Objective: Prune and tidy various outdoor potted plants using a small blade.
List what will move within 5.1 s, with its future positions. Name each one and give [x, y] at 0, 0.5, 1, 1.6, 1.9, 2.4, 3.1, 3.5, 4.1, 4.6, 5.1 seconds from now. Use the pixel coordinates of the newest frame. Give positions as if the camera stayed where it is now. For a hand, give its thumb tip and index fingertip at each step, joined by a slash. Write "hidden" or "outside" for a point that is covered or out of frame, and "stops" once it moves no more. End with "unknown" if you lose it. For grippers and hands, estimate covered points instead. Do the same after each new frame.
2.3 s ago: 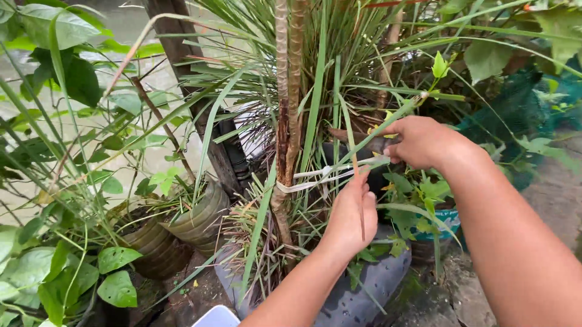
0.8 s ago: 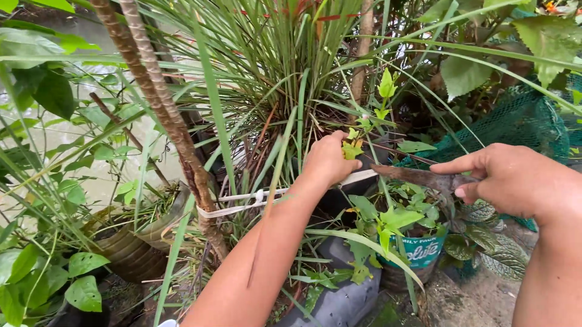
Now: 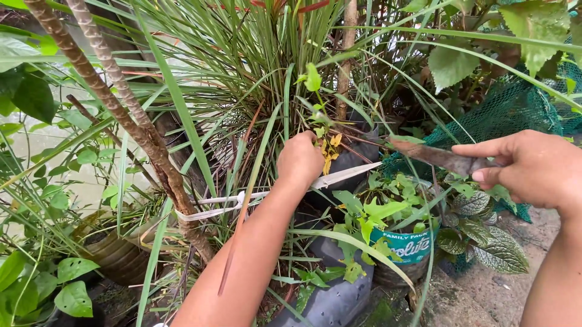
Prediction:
small rusty knife: [441, 159] [427, 115] [424, 82] [361, 34] [364, 46] [346, 77] [371, 120] [386, 126] [469, 168] hidden hidden
long green lemongrass leaf: [376, 184] [376, 184] [376, 184] [340, 166] [344, 166] [345, 173] [394, 185] [434, 199] [458, 183] [407, 319] [411, 306]
left hand: [316, 148]/[317, 141] [323, 117]/[322, 110] [341, 77]/[319, 78] [326, 82]/[325, 82] [317, 83]/[325, 80] [334, 81]/[334, 78] [322, 78]/[324, 79] [315, 94]/[317, 96] [369, 158]/[378, 130] [406, 270]/[416, 270] outside
right hand: [478, 179]/[461, 152] [452, 144]/[450, 112] [429, 94]/[421, 73] [398, 50]/[386, 49] [388, 68]/[383, 67] [372, 86]/[344, 77] [366, 160]/[377, 165] [393, 167]/[400, 171] [480, 206]/[495, 207] [422, 323]/[417, 311] outside

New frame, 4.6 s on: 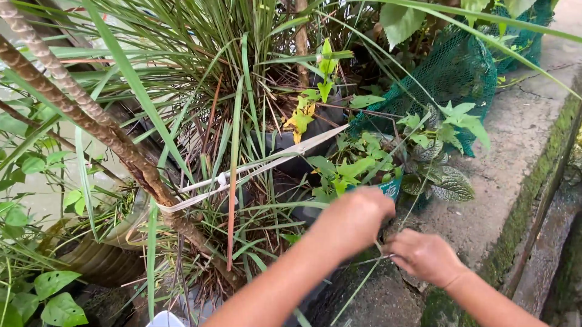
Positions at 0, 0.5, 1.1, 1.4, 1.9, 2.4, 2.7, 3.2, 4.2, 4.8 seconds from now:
small rusty knife: hidden hidden hidden hidden hidden [334, 197] [367, 164] [365, 103] [347, 104] [355, 102]
long green lemongrass leaf: [380, 257] [382, 246] [379, 246] [383, 243] [382, 238] stops
left hand: [375, 219]/[384, 217] [366, 301]/[369, 294] [358, 301]/[360, 296] [362, 229]/[370, 223] [364, 177]/[372, 169] [321, 131]/[330, 125] [284, 120]/[282, 108] [272, 120]/[273, 108] [273, 103]/[283, 98] [282, 99]/[287, 96]
right hand: [393, 257]/[387, 249] [369, 307]/[364, 293] [359, 316]/[358, 310] [364, 287]/[359, 278] [335, 238]/[320, 216] [346, 212]/[346, 200] [407, 161]/[418, 171] [398, 110]/[397, 114] [375, 113]/[374, 106] [383, 112]/[379, 104]

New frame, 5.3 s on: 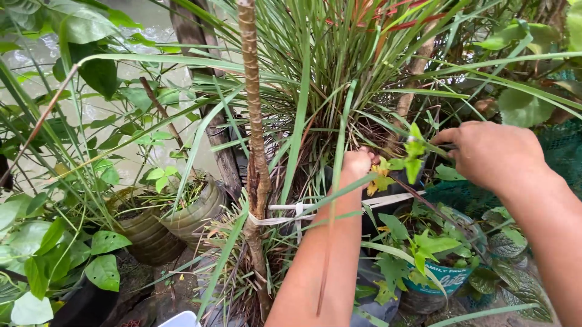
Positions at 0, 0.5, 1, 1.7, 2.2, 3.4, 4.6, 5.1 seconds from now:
small rusty knife: [435, 148] [410, 132] [383, 138] hidden hidden hidden [426, 146] [486, 140]
reddish-brown lemongrass stalk: [423, 200] [438, 212] [432, 208] [444, 213] [441, 207] hidden [445, 207] [483, 169]
left hand: [366, 149]/[369, 152] [369, 152]/[371, 151] [374, 152]/[379, 153] [372, 161]/[376, 162] [370, 162]/[373, 162] [366, 150]/[370, 152] [374, 126]/[380, 126] [447, 96]/[459, 97]
right hand: [460, 155]/[438, 145] [434, 144]/[415, 134] [412, 138]/[404, 134] [394, 143]/[400, 146] [393, 153]/[394, 149] [384, 154]/[384, 155] [451, 159]/[450, 144] [496, 179]/[496, 173]

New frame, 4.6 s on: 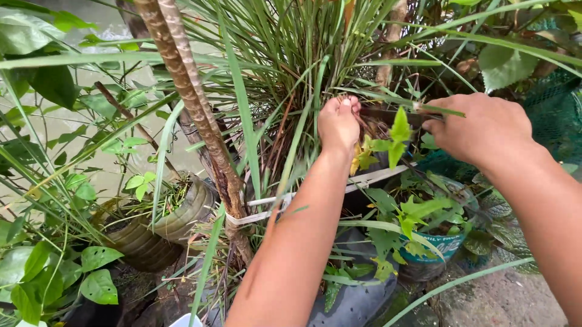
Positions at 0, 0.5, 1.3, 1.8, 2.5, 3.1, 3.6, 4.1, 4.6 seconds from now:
small rusty knife: [400, 118] [460, 104] [499, 219] [436, 300] [423, 318] [399, 300] hidden hidden hidden
reddish-brown lemongrass stalk: [427, 179] [467, 142] [536, 284] outside outside outside outside stops
left hand: [348, 103]/[355, 101] [414, 61]/[427, 60] [485, 265]/[493, 257] outside outside outside [356, 264]/[361, 252] [329, 212]/[318, 190] [302, 213]/[289, 192]
right hand: [427, 129]/[425, 113] [473, 145]/[474, 138] [539, 263]/[538, 249] outside/[483, 320] outside [444, 325]/[443, 321] [427, 280]/[450, 295] [394, 265]/[391, 259] [369, 262]/[375, 259]

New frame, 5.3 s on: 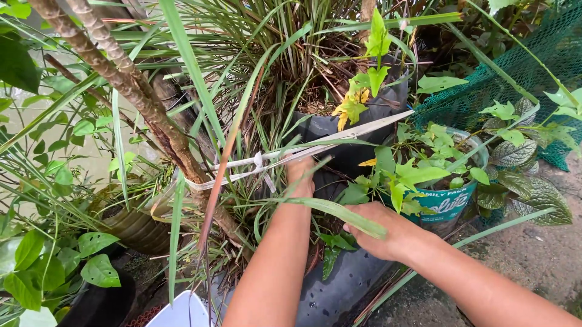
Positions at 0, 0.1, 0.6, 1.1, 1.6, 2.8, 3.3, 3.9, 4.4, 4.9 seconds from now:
small rusty knife: hidden hidden hidden [369, 171] [362, 168] [365, 163] [372, 163] [367, 164] [360, 162] [359, 163]
left hand: [307, 157]/[307, 156] [306, 152]/[301, 150] [308, 161]/[314, 163] [312, 174]/[318, 170] [331, 208]/[332, 193] [352, 192]/[346, 174] [321, 171]/[313, 167] [327, 189]/[319, 173] [342, 196]/[337, 181] [334, 189]/[332, 185]
right hand: [348, 227]/[344, 221] [349, 227]/[347, 221] [401, 218]/[402, 212] [402, 188]/[403, 167] [384, 181]/[389, 163] [397, 178]/[399, 160] [395, 179]/[399, 163] [387, 177]/[387, 161] [387, 176]/[386, 159] [392, 179]/[389, 161]

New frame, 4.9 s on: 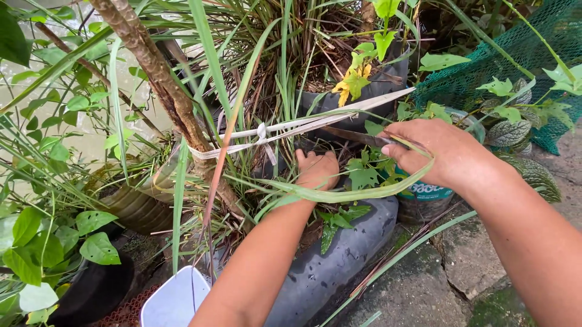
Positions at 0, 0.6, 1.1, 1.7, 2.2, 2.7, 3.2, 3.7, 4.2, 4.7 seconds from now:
small rusty knife: [355, 136] [374, 144] [353, 158] [342, 137] [351, 120] [337, 128] [360, 155] [354, 150] [355, 149] [343, 171]
handful of dry lemongrass leaves: [346, 175] [344, 203] [352, 234] [372, 238] [373, 231] [366, 254] [350, 269] [351, 276] [354, 264] [333, 285]
left hand: [329, 168]/[327, 164] [330, 187]/[326, 180] [316, 206]/[315, 207] [311, 215]/[316, 205] [310, 225]/[314, 217] [316, 247]/[315, 245] [310, 246]/[316, 228] [310, 248]/[315, 238] [308, 235]/[312, 231] [294, 247]/[303, 233]
right hand: [387, 151]/[385, 135] [406, 157]/[408, 147] [384, 168]/[385, 161] [349, 148]/[347, 138] [362, 134]/[363, 120] [347, 143]/[344, 130] [385, 167]/[378, 161] [389, 167]/[384, 154] [389, 163]/[391, 148] [369, 184]/[365, 166]

